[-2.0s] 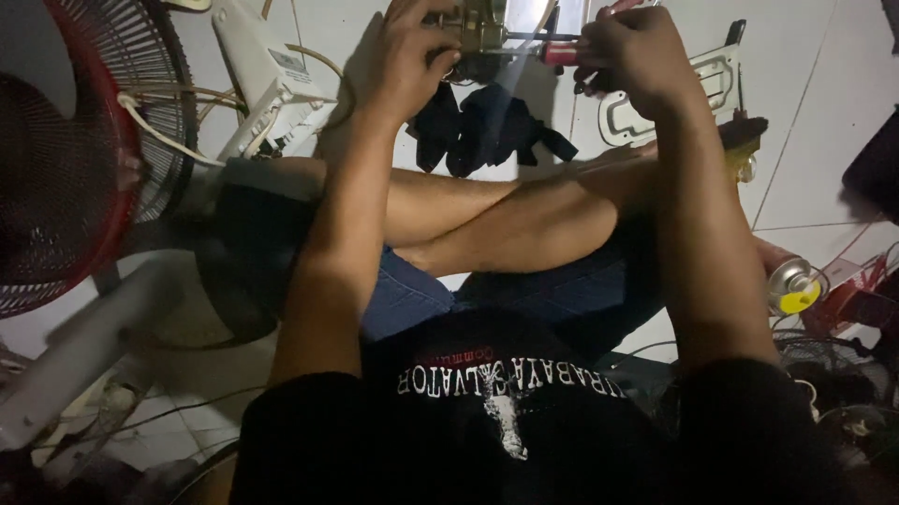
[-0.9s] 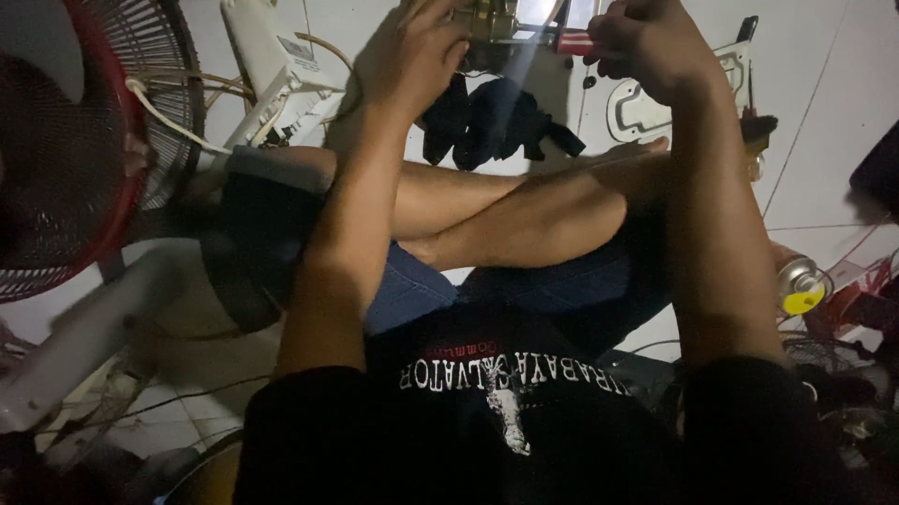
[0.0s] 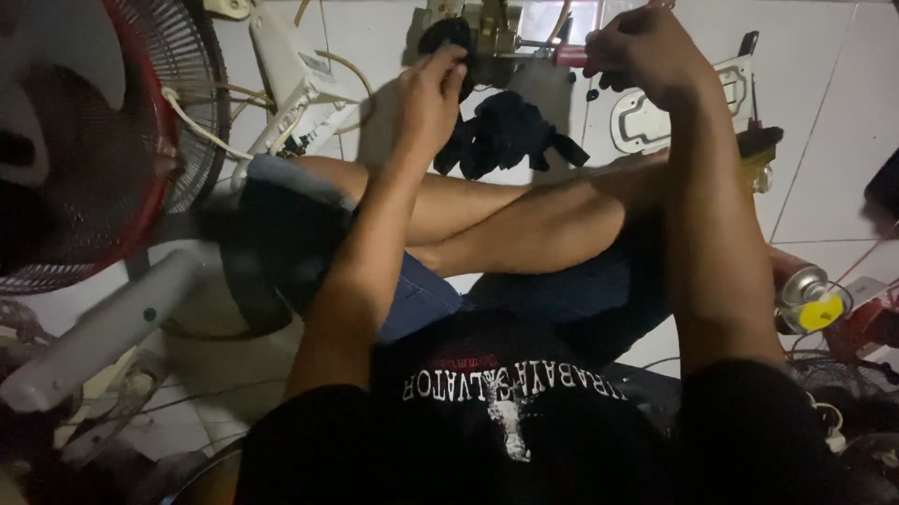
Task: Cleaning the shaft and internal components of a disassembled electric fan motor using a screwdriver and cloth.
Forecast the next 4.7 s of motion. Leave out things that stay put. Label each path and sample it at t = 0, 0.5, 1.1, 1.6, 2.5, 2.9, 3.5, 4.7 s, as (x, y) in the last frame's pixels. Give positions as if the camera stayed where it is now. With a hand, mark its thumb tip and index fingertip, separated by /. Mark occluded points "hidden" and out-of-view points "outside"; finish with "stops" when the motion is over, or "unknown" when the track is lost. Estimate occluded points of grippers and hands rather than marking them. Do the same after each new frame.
red-handled screwdriver: (570, 58) (572, 57) (575, 63) (575, 66) (572, 68) (576, 66) (572, 76) (563, 55)
metal fan motor: (490, 31) (490, 31) (497, 37) (503, 40) (504, 47) (517, 44) (512, 66) (496, 53)
small dark cloth: (448, 42) (454, 37) (469, 46) (472, 54) (469, 61) (481, 57) (474, 65) (453, 68)
left hand: (460, 73)/(464, 51) (464, 63)/(474, 49) (473, 67)/(473, 60) (472, 59)/(474, 44) (472, 63)/(473, 42) (484, 78)/outside (478, 100)/(473, 50) (429, 41)/(424, 12)
right hand: (594, 44)/(589, 49) (597, 45)/(592, 50) (595, 53)/(595, 65) (586, 61)/(580, 71) (582, 66)/(591, 76) (592, 65)/(595, 72) (589, 76)/(597, 80) (581, 67)/(597, 80)

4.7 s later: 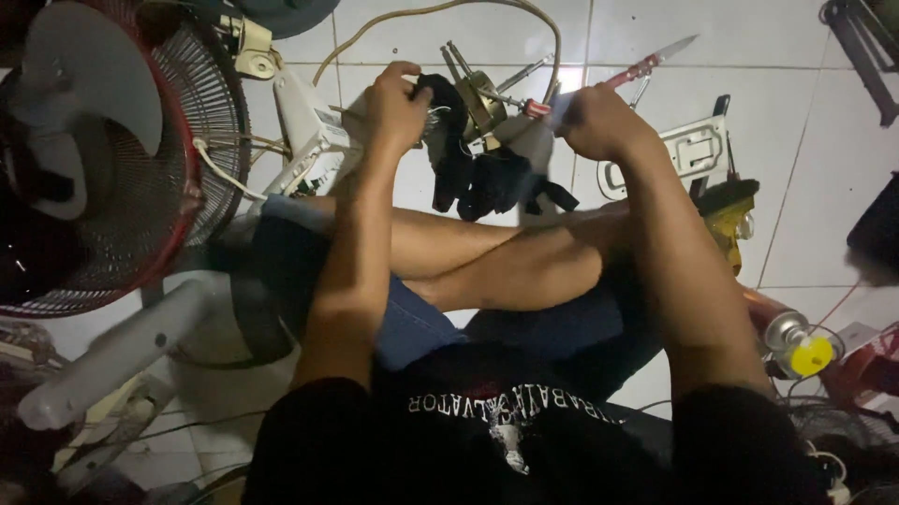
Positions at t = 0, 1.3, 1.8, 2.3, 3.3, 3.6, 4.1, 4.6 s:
red-handled screwdriver: (538, 109) (543, 104) stops
metal fan motor: (476, 108) (482, 124) stops
small dark cloth: (442, 119) (452, 118) (454, 110) stops
left hand: (424, 96)/(419, 73) (457, 100)/(451, 91) stops
right hand: (554, 120)/(570, 131) (552, 105)/(550, 97) (560, 109)/(555, 96) (559, 114)/(554, 96) (568, 105)/(567, 88) (569, 111)/(563, 94) (570, 111)/(562, 90) (564, 104)/(563, 97)

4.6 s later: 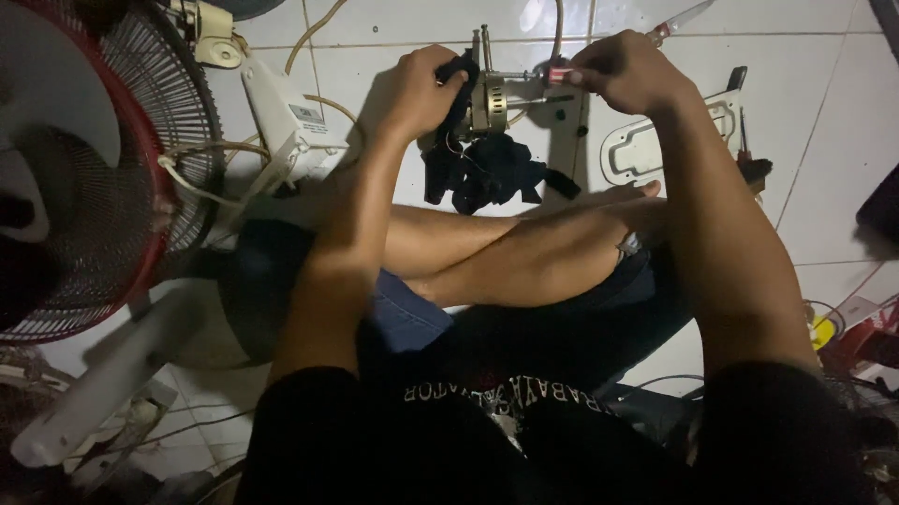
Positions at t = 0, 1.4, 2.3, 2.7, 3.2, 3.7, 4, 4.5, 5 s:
left hand: (458, 77)/(455, 68) (463, 80)/(466, 68) (464, 78)/(461, 64) (445, 72)/(445, 65) (427, 80)/(432, 78) (468, 114)/(458, 67) (463, 112)/(457, 68) (487, 104)/(483, 78) (484, 128)/(486, 102)

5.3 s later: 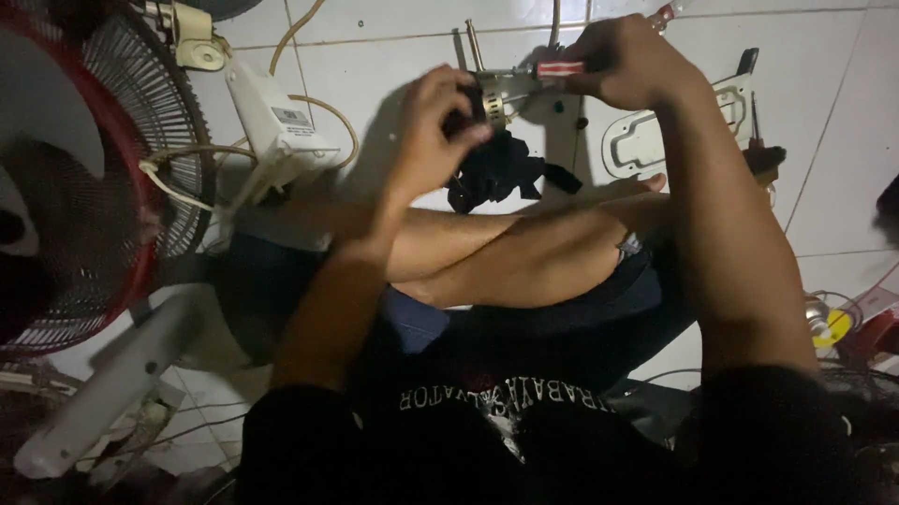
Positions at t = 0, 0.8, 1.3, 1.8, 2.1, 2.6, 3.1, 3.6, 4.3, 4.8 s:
red-handled screwdriver: (553, 69) (556, 66) (554, 67) (557, 74) (563, 70) (577, 61) (569, 63) stops
metal fan motor: (490, 104) (484, 104) (484, 102) (473, 107) (473, 107) (473, 107) (470, 102) (476, 103) stops
small dark cloth: (464, 108) (446, 96) (456, 108) (433, 130) (396, 115) (396, 119) (356, 118) stops
left hand: (487, 136)/(464, 124) (467, 134)/(475, 67) (470, 132)/(473, 110) (433, 137)/(462, 117) (389, 79)/(377, 70) (366, 68)/(369, 41) (447, 65)/(447, 59) (458, 78)/(457, 70) stops
right hand: (566, 86)/(565, 63) (568, 84)/(576, 61) (569, 83)/(572, 59) (572, 84)/(567, 63) (578, 85)/(571, 61) (592, 75)/(590, 57) (587, 75)/(581, 52) (589, 71)/(587, 60) (587, 76)/(577, 50) (593, 85)/(582, 56)

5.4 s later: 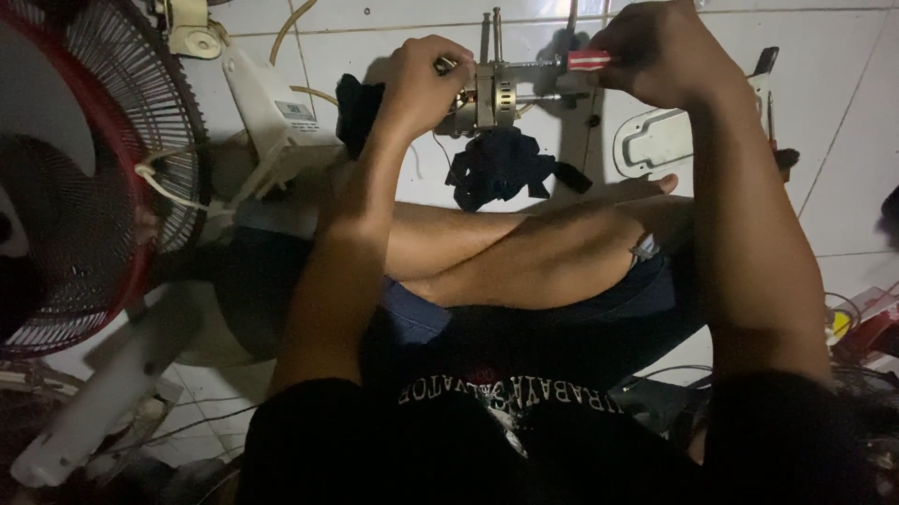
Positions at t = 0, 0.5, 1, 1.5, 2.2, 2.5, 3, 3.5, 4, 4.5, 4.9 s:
right hand: (598, 82)/(594, 49) (594, 79)/(589, 51) (586, 71)/(585, 82) (587, 73)/(575, 54) (581, 89)/(592, 75) (587, 81)/(586, 62) (588, 74)/(583, 66) (590, 76)/(581, 72) (603, 74)/(589, 48) (600, 58)/(598, 50) (600, 54)/(577, 66)

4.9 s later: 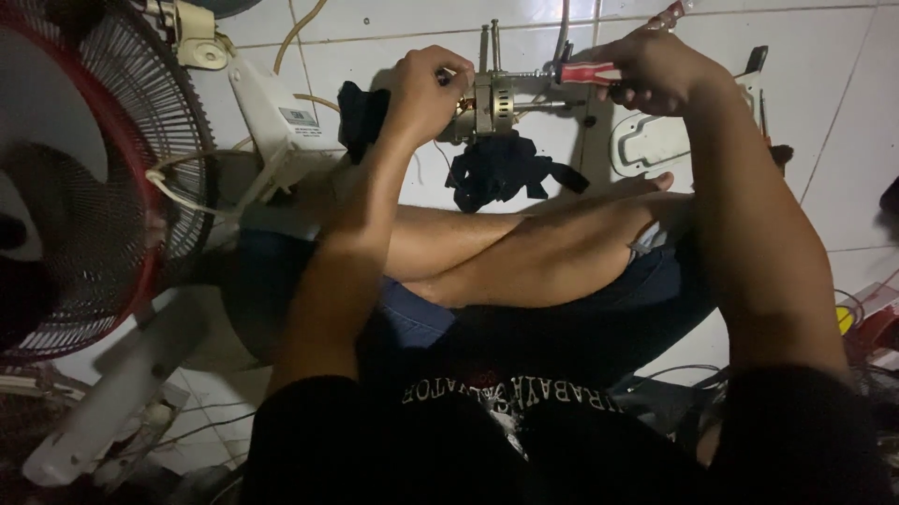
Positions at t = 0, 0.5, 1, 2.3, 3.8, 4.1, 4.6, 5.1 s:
small dark cloth: (361, 118) (361, 118) (361, 118) (361, 118) (486, 87) (488, 87) (488, 85) (491, 93)
left hand: (466, 77)/(468, 75) (466, 78)/(470, 79) (466, 77)/(468, 75) (446, 50)/(450, 48) (459, 83)/(455, 75) (458, 80)/(459, 69) (459, 81)/(457, 69) (458, 96)/(455, 77)
right hand: (594, 58)/(572, 70) (591, 75)/(601, 62) (581, 84)/(580, 63) (580, 84)/(585, 69) (573, 88)/(582, 74) (579, 93)/(587, 68) (585, 86)/(580, 85) (581, 96)/(581, 85)

